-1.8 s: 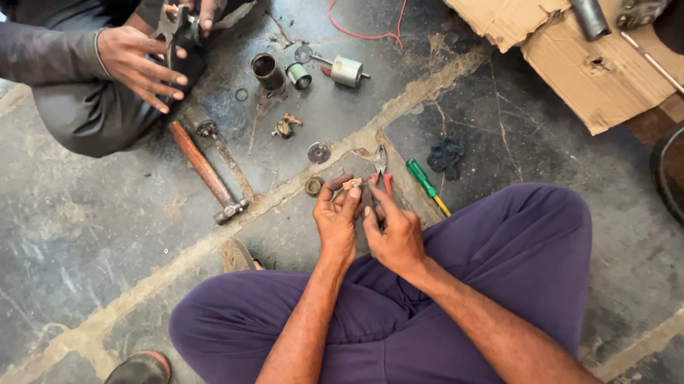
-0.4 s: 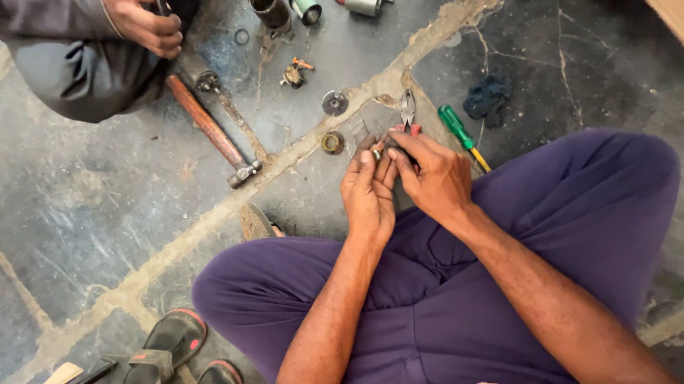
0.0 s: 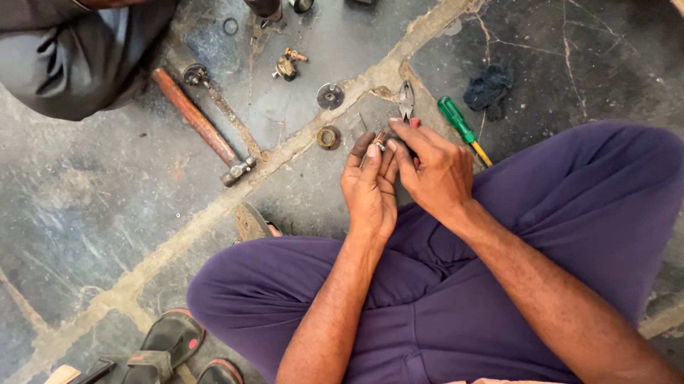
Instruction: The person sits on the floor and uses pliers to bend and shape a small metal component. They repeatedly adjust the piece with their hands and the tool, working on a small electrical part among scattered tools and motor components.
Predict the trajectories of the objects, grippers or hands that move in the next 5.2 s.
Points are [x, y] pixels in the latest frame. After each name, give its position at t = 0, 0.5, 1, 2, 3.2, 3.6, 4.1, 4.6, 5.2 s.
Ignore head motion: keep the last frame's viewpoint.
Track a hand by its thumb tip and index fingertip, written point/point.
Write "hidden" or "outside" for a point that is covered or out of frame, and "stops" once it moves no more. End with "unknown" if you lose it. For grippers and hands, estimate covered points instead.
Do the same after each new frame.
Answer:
small copper contact piece: [379, 142] [373, 140] [370, 143] [365, 134] [377, 138] [377, 135] [363, 133] [374, 134] [384, 131]
flat metal file: [393, 141] [390, 137] [387, 139] [405, 130] [391, 125] [391, 132] [377, 156] [387, 139] [400, 135]
left hand: [372, 148]/[372, 134] [361, 149]/[366, 138] [361, 150]/[365, 139] [354, 137]/[360, 123] [375, 144]/[370, 127] [377, 144]/[371, 128] [371, 142]/[366, 127] [374, 142]/[369, 128] [381, 139]/[376, 123]
right hand: [394, 144]/[393, 122] [390, 145]/[389, 123] [389, 149]/[387, 125] [408, 138]/[414, 112] [392, 162]/[403, 114] [388, 173]/[405, 120] [384, 183]/[396, 132] [387, 176]/[401, 127] [395, 161]/[410, 117]

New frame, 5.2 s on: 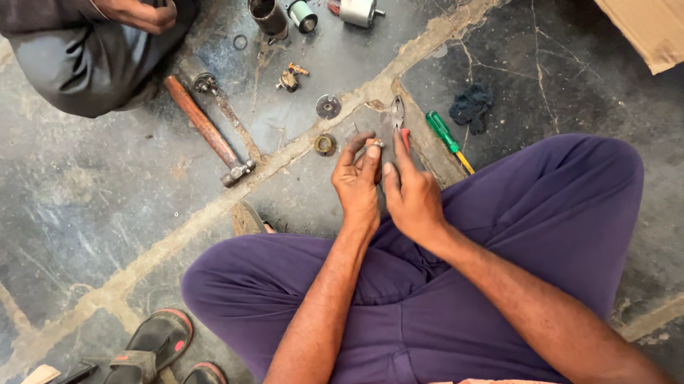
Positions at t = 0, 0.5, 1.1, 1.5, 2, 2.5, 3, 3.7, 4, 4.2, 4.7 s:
flat metal file: [389, 146] [385, 147] [387, 148] [383, 146] [390, 140] [379, 152] [391, 134] [398, 129] [396, 126] [380, 152] [379, 143]
right hand: [385, 171]/[398, 131] [389, 172]/[398, 133] [394, 168]/[396, 134] [390, 167]/[392, 138] [391, 166]/[399, 136] [386, 174]/[390, 140] [388, 166]/[394, 138] [393, 157]/[399, 132] [389, 161]/[398, 131] [390, 166]/[395, 131] [385, 172]/[388, 139]

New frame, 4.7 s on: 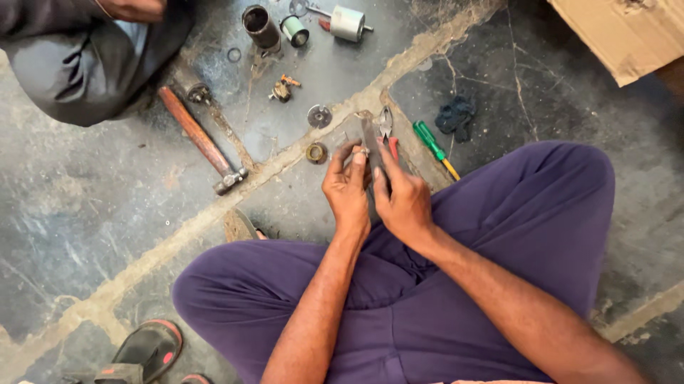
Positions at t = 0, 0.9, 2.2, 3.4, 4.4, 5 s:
small copper contact piece: [360, 151] [373, 154] [367, 154] [372, 158] [368, 153] [351, 152]
flat metal file: [373, 148] [383, 131] [381, 136] [383, 135] [394, 122] [362, 157]
right hand: [378, 176]/[381, 144] [379, 166]/[388, 137] [379, 166]/[387, 136] [381, 168]/[388, 141] [396, 146]/[405, 118] [373, 184]/[374, 147]

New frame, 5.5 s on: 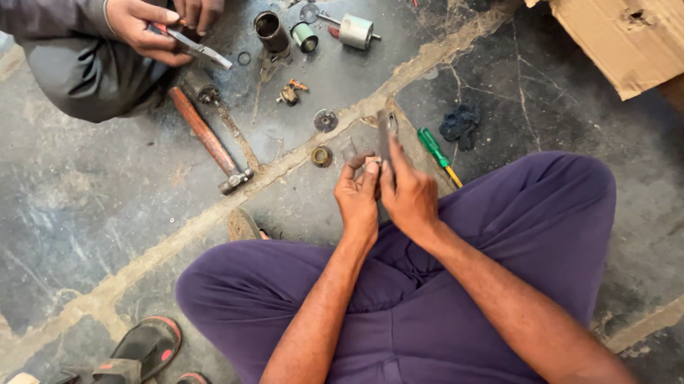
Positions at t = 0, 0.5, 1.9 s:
small copper contact piece: [373, 160] [357, 164] [322, 190]
flat metal file: [385, 141] [369, 175] [347, 202]
left hand: [367, 168]/[364, 159] [363, 166]/[360, 157] [214, 203]/[227, 196]
right hand: [378, 179]/[385, 143] [374, 193]/[379, 156] [357, 220]/[352, 188]

